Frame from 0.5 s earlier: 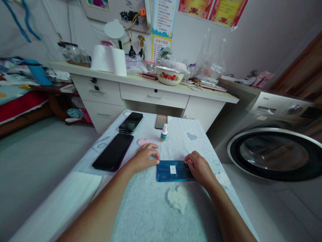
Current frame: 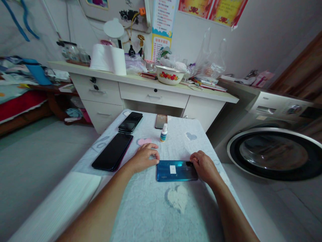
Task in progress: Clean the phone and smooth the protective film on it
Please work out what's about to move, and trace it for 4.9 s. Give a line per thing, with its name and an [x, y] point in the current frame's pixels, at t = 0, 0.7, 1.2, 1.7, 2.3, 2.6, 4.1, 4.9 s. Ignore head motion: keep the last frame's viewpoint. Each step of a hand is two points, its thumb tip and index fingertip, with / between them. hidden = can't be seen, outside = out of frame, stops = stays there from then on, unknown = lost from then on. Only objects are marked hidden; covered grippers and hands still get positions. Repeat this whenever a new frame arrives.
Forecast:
right hand: [193, 159]/[191, 161] [188, 160]/[185, 162] [192, 165]/[187, 168] [189, 162]/[187, 164] [196, 161]/[193, 162] [197, 162]/[194, 164] [191, 160]/[187, 162] [196, 159]/[192, 162]

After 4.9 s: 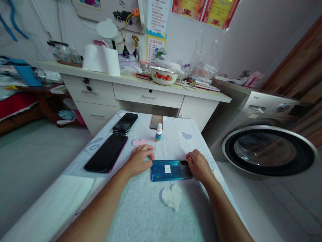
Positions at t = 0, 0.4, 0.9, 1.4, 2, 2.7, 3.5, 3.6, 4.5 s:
left hand: [150, 161]/[153, 162] [149, 162]/[153, 162] [149, 164]/[154, 160] [149, 183]/[155, 161] [150, 187]/[154, 162] [152, 182]/[154, 161] stops
right hand: [190, 158]/[186, 160] [184, 158]/[180, 161] [182, 157]/[178, 161] [190, 157]/[187, 161] [184, 157]/[180, 160] [189, 157]/[185, 159] [188, 159]/[186, 161] [188, 158]/[185, 158] [190, 163]/[187, 165]

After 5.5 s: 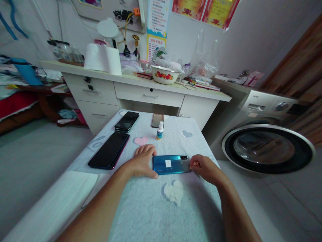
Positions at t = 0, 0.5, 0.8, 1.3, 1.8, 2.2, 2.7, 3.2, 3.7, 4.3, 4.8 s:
left hand: [154, 177]/[155, 157] [155, 178]/[156, 157] [155, 157]/[155, 158] [153, 156]/[155, 157] stops
right hand: [195, 168]/[192, 170] [192, 164]/[191, 165] [196, 170]/[193, 172] [196, 170]/[193, 173] [195, 171]/[191, 174] [187, 171]/[185, 175] [177, 173]/[175, 177] [176, 174]/[173, 176] [170, 176]/[166, 177] [157, 177]/[155, 181] [164, 175]/[162, 179]

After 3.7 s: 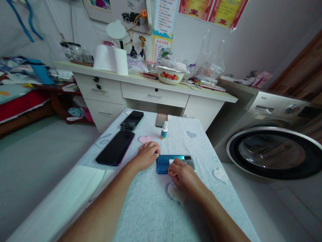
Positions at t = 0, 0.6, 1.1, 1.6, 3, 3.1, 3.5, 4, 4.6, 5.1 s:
blue smartphone with white sticker: [172, 161] [176, 162] [178, 161] [176, 161] [182, 161] [182, 161] [179, 160] [181, 160] [182, 163] [183, 163]
left hand: [156, 155]/[159, 156] [156, 155]/[159, 156] [156, 155]/[159, 155] [152, 154]/[158, 155] [151, 153]/[158, 155] [152, 153]/[159, 155] [152, 154]/[158, 155] [150, 153]/[158, 148] stops
right hand: [174, 175]/[171, 176] [161, 176]/[160, 179] [168, 174]/[166, 178] [162, 174]/[162, 179] [161, 161]/[159, 163] [162, 160]/[159, 162] [162, 169]/[158, 171] [159, 163]/[156, 166] [159, 154]/[157, 158] [159, 155]/[157, 158]

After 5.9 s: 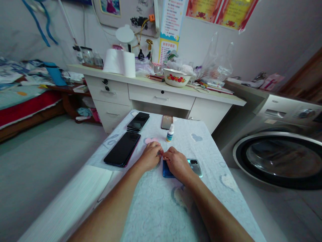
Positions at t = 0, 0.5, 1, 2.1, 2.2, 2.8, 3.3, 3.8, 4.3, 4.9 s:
blue smartphone with white sticker: [190, 167] [191, 167] [172, 169] [178, 168] [177, 168] [181, 168] stops
right hand: [166, 158]/[163, 159] [169, 157]/[166, 159] [175, 157]/[172, 160] [182, 160]/[179, 162] [180, 160]/[179, 163] [186, 160]/[183, 162] [184, 163]/[183, 166] [186, 163]/[184, 167] [189, 166]/[184, 167] [188, 167]/[185, 170]

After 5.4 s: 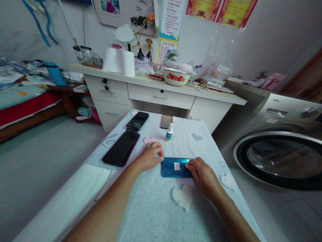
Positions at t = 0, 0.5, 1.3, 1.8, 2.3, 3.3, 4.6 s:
small orange-handled cleaning tool: [189, 167] [196, 180] [195, 169] [186, 164] [184, 167] hidden hidden
right hand: [189, 166]/[188, 168] [191, 162]/[190, 166] [195, 161]/[198, 164] [186, 164]/[185, 165] [185, 167]/[184, 171] [180, 169]/[177, 172] [183, 163]/[180, 165]

